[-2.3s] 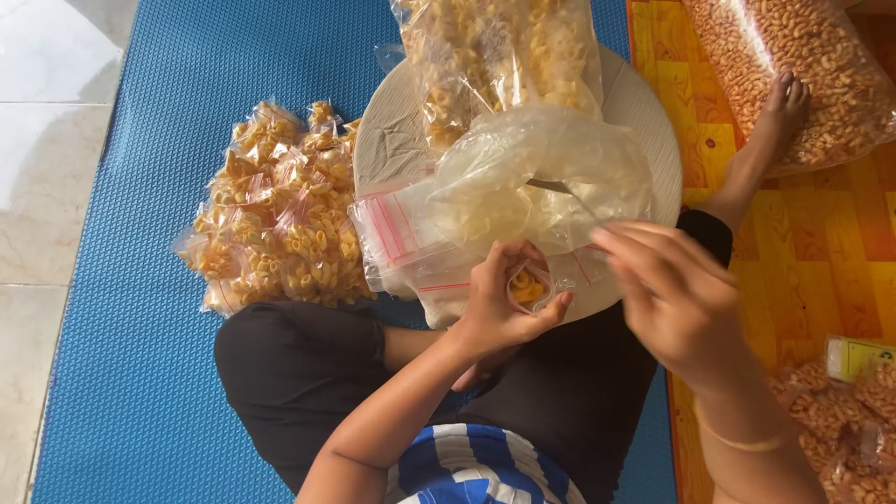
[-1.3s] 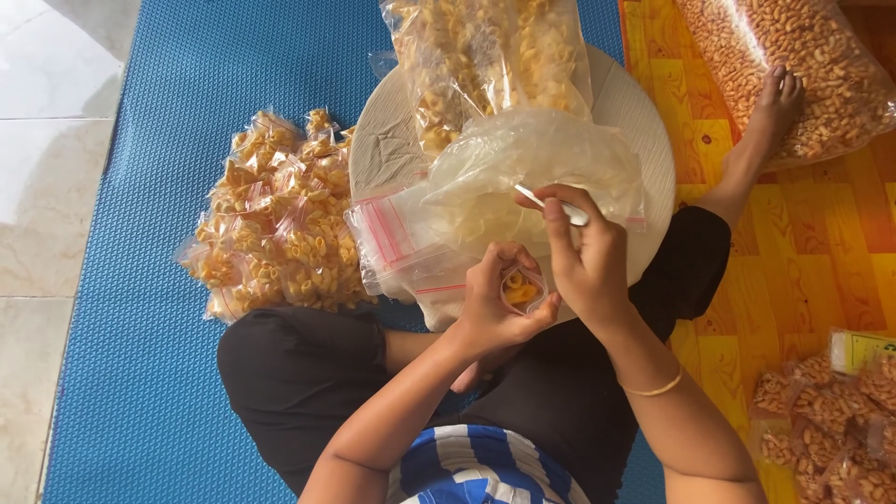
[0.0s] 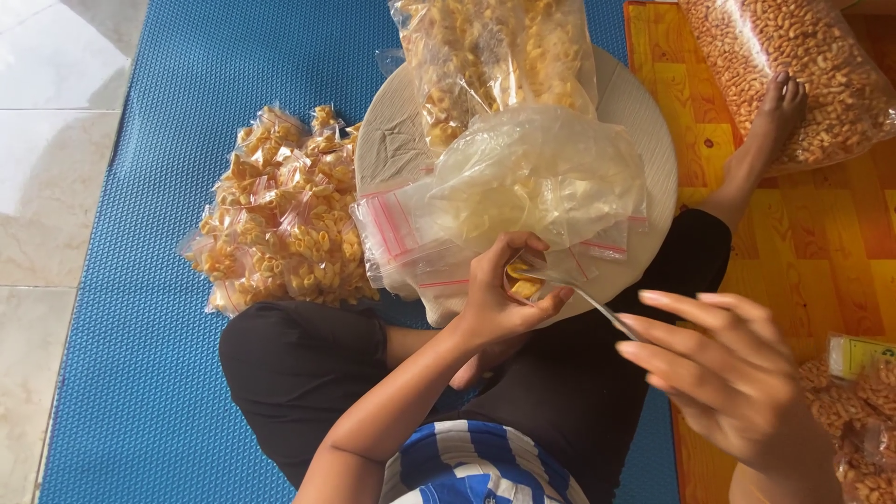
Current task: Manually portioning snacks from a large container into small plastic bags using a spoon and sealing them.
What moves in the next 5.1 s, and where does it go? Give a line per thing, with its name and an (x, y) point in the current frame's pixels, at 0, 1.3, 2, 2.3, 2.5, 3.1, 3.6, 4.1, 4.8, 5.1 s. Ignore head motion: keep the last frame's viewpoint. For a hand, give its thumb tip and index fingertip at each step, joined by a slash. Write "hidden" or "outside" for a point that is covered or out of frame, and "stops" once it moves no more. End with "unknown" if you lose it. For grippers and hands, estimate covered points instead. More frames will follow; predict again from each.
metal spoon: (588, 300) (613, 338) (620, 349) (624, 354) (619, 352) (628, 348) (609, 367) (630, 356) (611, 351) (603, 370)
small zip bag of yellow snacks: (524, 280) (539, 324) (540, 335) (532, 331) (527, 331) (537, 342) (534, 354) (534, 343) stops
left hand: (565, 295)/(541, 250) (538, 315)/(562, 280) (560, 356)/(564, 324) (556, 346)/(559, 327) (559, 348)/(557, 331) (564, 362)/(554, 358) (557, 385)/(544, 359) (564, 380)/(558, 317) (561, 363)/(558, 314) (528, 323)/(545, 315)
right hand: (650, 378)/(626, 354) (556, 327)/(555, 296) (565, 360)/(560, 323) (550, 363)/(546, 327) (549, 364)/(535, 324) (567, 347)/(549, 327) (563, 367)/(537, 341) (565, 342)/(572, 337) (554, 339)/(559, 327) (535, 357)/(537, 331)

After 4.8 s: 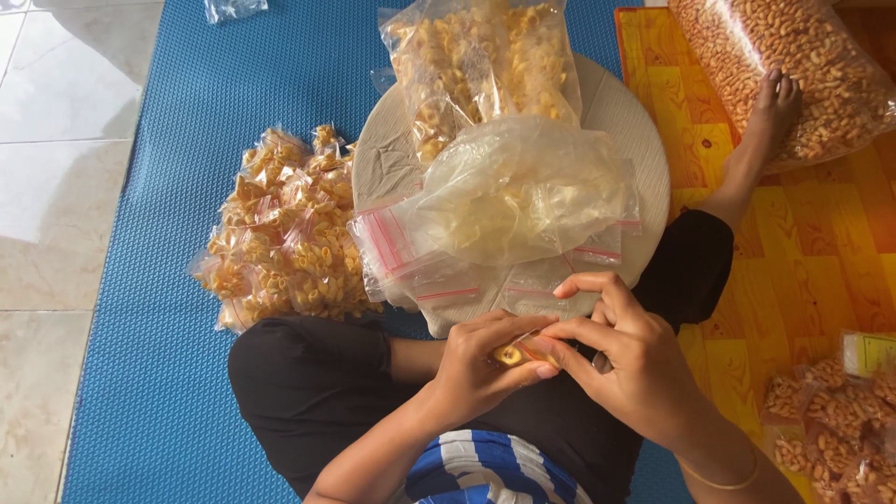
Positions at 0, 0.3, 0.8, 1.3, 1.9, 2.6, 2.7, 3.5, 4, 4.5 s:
metal spoon: (602, 360) (595, 379) (615, 355) (619, 358) (620, 361) hidden hidden (604, 364) (622, 361) (579, 340)
small zip bag of yellow snacks: (522, 351) (522, 351) (513, 346) (526, 345) (528, 349) (512, 347) (515, 357) (512, 350) (223, 239) (224, 268)
left hand: (554, 373)/(549, 323) (519, 334)/(536, 326) (533, 357)/(538, 332) (548, 366)/(514, 361) (551, 376)/(552, 330) (523, 341)/(526, 315) (530, 351)/(536, 337) (518, 340)/(529, 337) (221, 195)/(214, 192) (250, 211)/(244, 208)
right hand: (546, 349)/(550, 337) (528, 368)/(528, 341) (539, 350)/(544, 342) (540, 356)/(557, 348) (555, 362)/(554, 353) (541, 338)/(544, 336) (542, 339)/(544, 339) (544, 349)/(568, 343) (606, 330)/(618, 328) (543, 322)/(550, 290)

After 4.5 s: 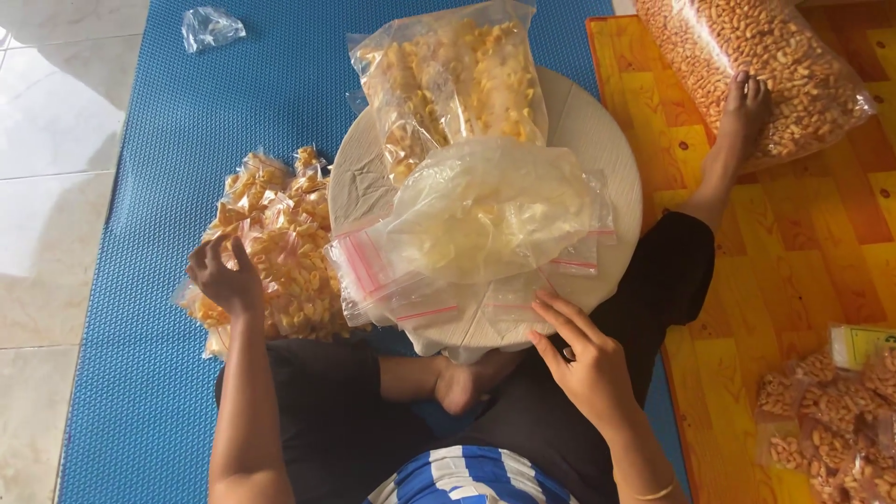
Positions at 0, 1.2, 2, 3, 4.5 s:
metal spoon: (568, 353) (558, 389) (560, 373) (549, 383) (569, 383)
small clear zip bag: (521, 301) (497, 339) (493, 347) (484, 362) (530, 349)
left hand: (237, 237)/(230, 235) (489, 342)/(501, 337) (496, 353)/(508, 352) (509, 361)/(491, 363) (508, 372)/(511, 356)
right hand: (532, 336)/(537, 304) (520, 347)/(525, 340) (515, 346)/(515, 340) (504, 372)/(502, 365) (517, 377)/(519, 373)

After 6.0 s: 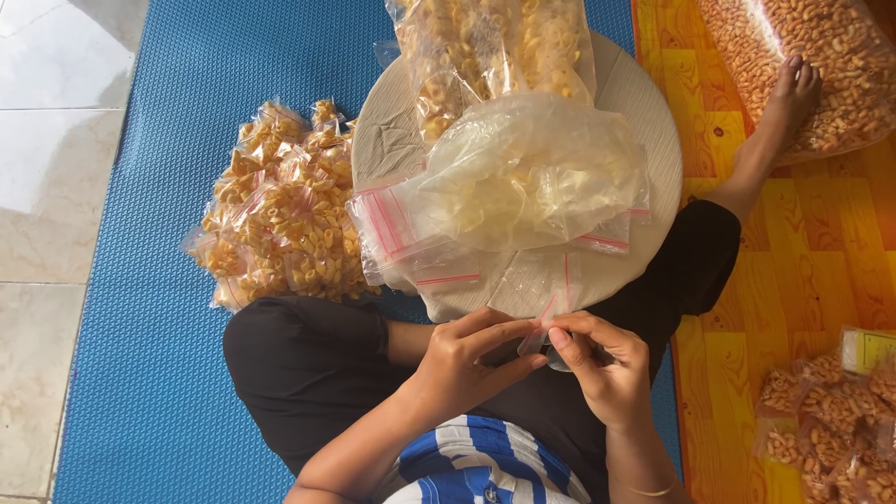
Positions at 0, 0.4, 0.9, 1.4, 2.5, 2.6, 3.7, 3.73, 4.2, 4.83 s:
metal spoon: (577, 357) (576, 357) (574, 354) (575, 355) (588, 346) (588, 346) (754, 318) (745, 319) (616, 314) (570, 323)
small clear zip bag: (543, 326) (545, 320) (535, 312) (533, 312) (518, 300) (518, 299) (636, 261) (630, 254) hidden hidden
small clear zip bag: (449, 286) (449, 286) (449, 286) (449, 286) (449, 286) (449, 286) (449, 286) (449, 286) (453, 303) (509, 286)
left hand: (537, 362)/(536, 325) (525, 347)/(536, 326) (529, 349)/(537, 325) (529, 348)/(536, 327) (528, 342)/(539, 312) (528, 344)/(538, 317) (444, 284)/(449, 276) (442, 287)/(446, 276) (446, 308)/(450, 294) (521, 299)/(512, 293)
right hand: (555, 339)/(549, 336) (551, 336)/(546, 332) (545, 338)/(547, 326) (545, 339)/(548, 325) (538, 331)/(542, 318) (540, 330)/(543, 318) (673, 296)/(677, 297) (649, 296)/(650, 294) (574, 289)/(582, 254) (523, 298)/(528, 273)

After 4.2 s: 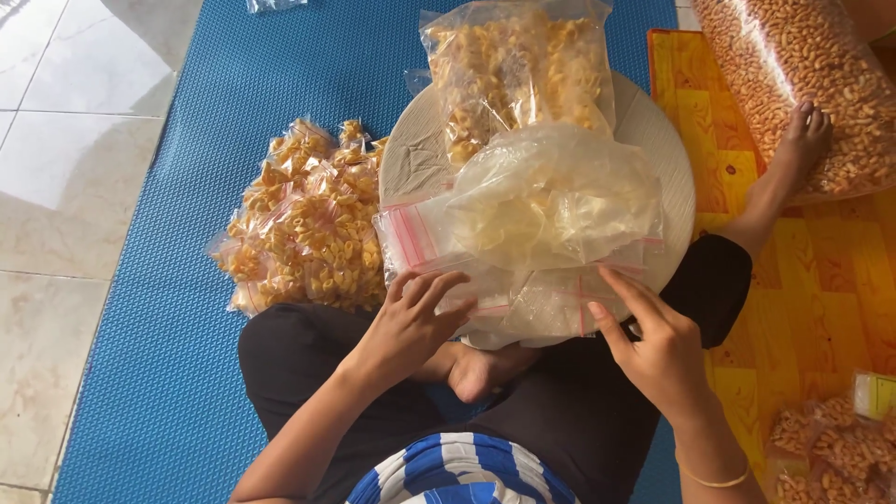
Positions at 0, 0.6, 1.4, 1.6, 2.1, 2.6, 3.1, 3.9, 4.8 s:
metal spoon: (633, 329) (587, 335) (591, 345) (605, 348) (576, 361) (632, 395) (632, 369) (639, 366) (735, 381)
small clear zip bag: (479, 307) (533, 294) (529, 287) (534, 291) (552, 298) (556, 355) (542, 383) (560, 384) (551, 350)
left hand: (466, 315)/(470, 301) (539, 311)/(529, 305) (546, 322)/(532, 317) (548, 329)/(530, 330) (555, 333)/(547, 331) (534, 412)/(539, 287) (567, 418)/(580, 349) (568, 406)/(586, 345) (582, 375)/(574, 343)
right hand: (592, 303)/(601, 270) (543, 308)/(548, 284) (546, 313)/(555, 305) (561, 319)/(566, 313) (553, 336)/(555, 320) (588, 368)/(575, 356) (561, 412)/(553, 389) (567, 408)/(565, 396) outside/(787, 351)

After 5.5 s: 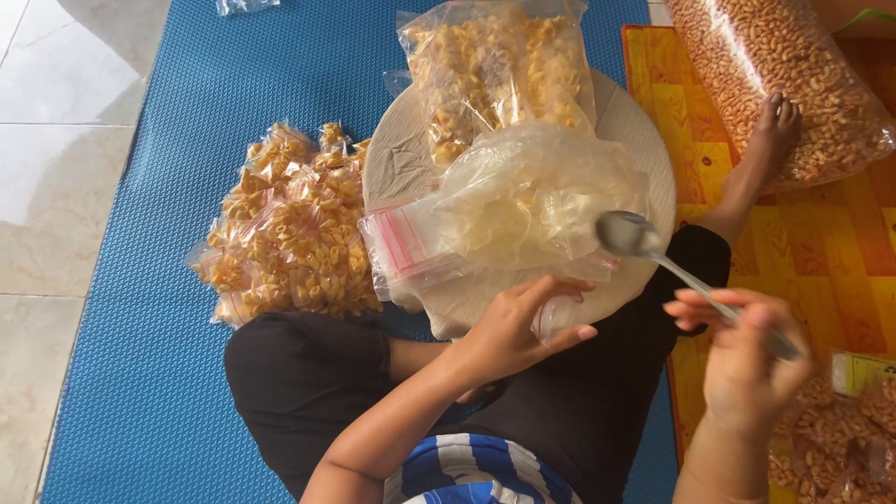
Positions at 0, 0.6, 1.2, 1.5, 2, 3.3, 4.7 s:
metal spoon: (686, 277) hidden hidden hidden (514, 219) (528, 218) (548, 336)
small clear zip bag: (556, 319) (534, 302) (538, 313) (536, 312) (523, 306) (518, 301) (540, 343)
large clear bag of yellow snacks: (517, 132) (517, 132) (504, 139) (499, 141) (500, 140) (514, 141) (514, 141)
left hand: (587, 334)/(583, 290) (562, 309)/(546, 276) (567, 318)/(551, 301) (560, 319)/(548, 299) (551, 312)/(532, 288) (546, 303)/(529, 284) (558, 357)/(560, 313)
right hand: (752, 308)/(719, 297) (503, 208)/(505, 220) (483, 194)/(489, 212) (489, 204)/(494, 218) (511, 214)/(521, 220) (520, 205)/(518, 231) (557, 373)/(556, 359)

